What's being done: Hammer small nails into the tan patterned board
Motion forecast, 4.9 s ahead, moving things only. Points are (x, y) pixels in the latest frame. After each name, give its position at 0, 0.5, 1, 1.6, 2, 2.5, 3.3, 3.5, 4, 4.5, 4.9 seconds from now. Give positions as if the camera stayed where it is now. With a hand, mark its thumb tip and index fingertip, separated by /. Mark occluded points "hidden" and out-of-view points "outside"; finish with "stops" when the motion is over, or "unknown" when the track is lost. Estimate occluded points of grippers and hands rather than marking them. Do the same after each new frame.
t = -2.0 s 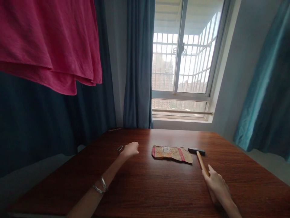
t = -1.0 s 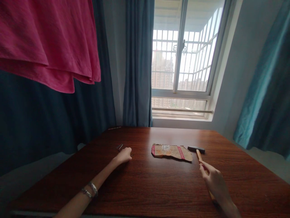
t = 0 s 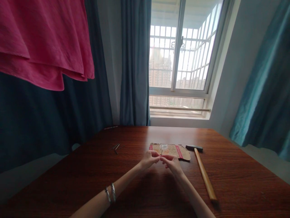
wooden-handled hammer: (202, 168) (202, 168) (202, 168) (202, 168) (202, 168) (202, 168) (202, 168) (201, 167) (202, 163) (182, 149) (174, 155)
small metal nail: (160, 156) (166, 141) (163, 146) stops
left hand: (161, 158)/(161, 161) (157, 142)/(158, 136) (159, 148)/(161, 142) (160, 150)/(161, 145) (163, 147)/(162, 146) stops
right hand: (161, 157)/(160, 158) (165, 143)/(164, 144) (163, 146)/(162, 147) (163, 147)/(162, 148) (163, 148)/(162, 148) (164, 148)/(162, 149) (198, 152)/(204, 152) (199, 162)/(204, 163) (199, 163)/(201, 162) (178, 144)/(178, 146) (170, 151)/(169, 146)

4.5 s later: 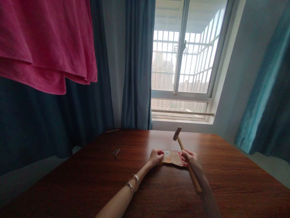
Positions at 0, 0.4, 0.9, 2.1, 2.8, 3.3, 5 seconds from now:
wooden-handled hammer: (187, 159) (178, 166) stops
right hand: (181, 152)/(181, 153) (174, 160)/(172, 154) (177, 164)/(175, 157) (174, 162)/(173, 154) stops

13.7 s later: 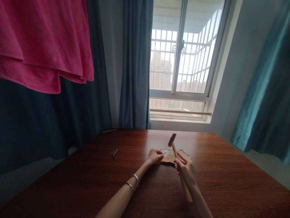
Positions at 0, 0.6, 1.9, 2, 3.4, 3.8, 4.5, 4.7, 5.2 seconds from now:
wooden-handled hammer: (179, 166) (183, 168) (205, 171) (205, 172) (205, 172) (206, 173) (208, 176) stops
left hand: (163, 155)/(163, 156) (158, 153)/(159, 148) (164, 162)/(160, 151) (164, 162)/(160, 151) (164, 163)/(160, 152) (164, 162)/(160, 151) (163, 162)/(159, 150) (163, 161)/(159, 150) (146, 147)/(148, 146)
right hand: (175, 157)/(177, 150) (179, 160)/(181, 153) (202, 167)/(201, 161) (202, 168)/(201, 163) (205, 171)/(203, 170) (201, 169)/(200, 165) (178, 154)/(176, 154) (179, 155)/(176, 156) (180, 154)/(177, 153)

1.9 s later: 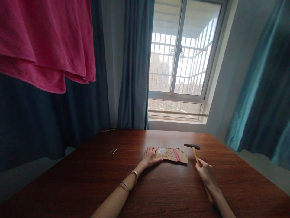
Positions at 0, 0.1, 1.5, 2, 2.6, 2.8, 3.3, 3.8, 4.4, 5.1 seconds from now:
left hand: (162, 160)/(158, 150) (162, 160)/(158, 150) (162, 161)/(158, 151) (162, 160)/(158, 150) (161, 160)/(157, 150) (161, 160)/(157, 149) (145, 146)/(147, 145) (118, 150)/(120, 150) (119, 151)/(119, 151) (120, 153)/(121, 152)
right hand: (198, 164)/(197, 160) (198, 166)/(196, 161) (200, 168)/(199, 168) (196, 166)/(196, 163) (175, 153)/(174, 153) (176, 153)/(174, 154) (177, 153)/(174, 152) (176, 154)/(174, 155) stops

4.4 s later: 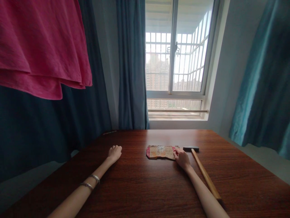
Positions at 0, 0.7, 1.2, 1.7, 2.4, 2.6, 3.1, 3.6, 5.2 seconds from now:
small metal nail: hidden hidden hidden (160, 156) (163, 153) (164, 153) (164, 147) (160, 148) (160, 149)
right hand: (176, 152)/(174, 153) (176, 152)/(174, 153) (167, 152)/(165, 152) (161, 156)/(160, 155) (163, 154)/(163, 156) (164, 154)/(163, 156) (166, 146)/(165, 147) (161, 147)/(160, 148) (161, 147)/(160, 149)

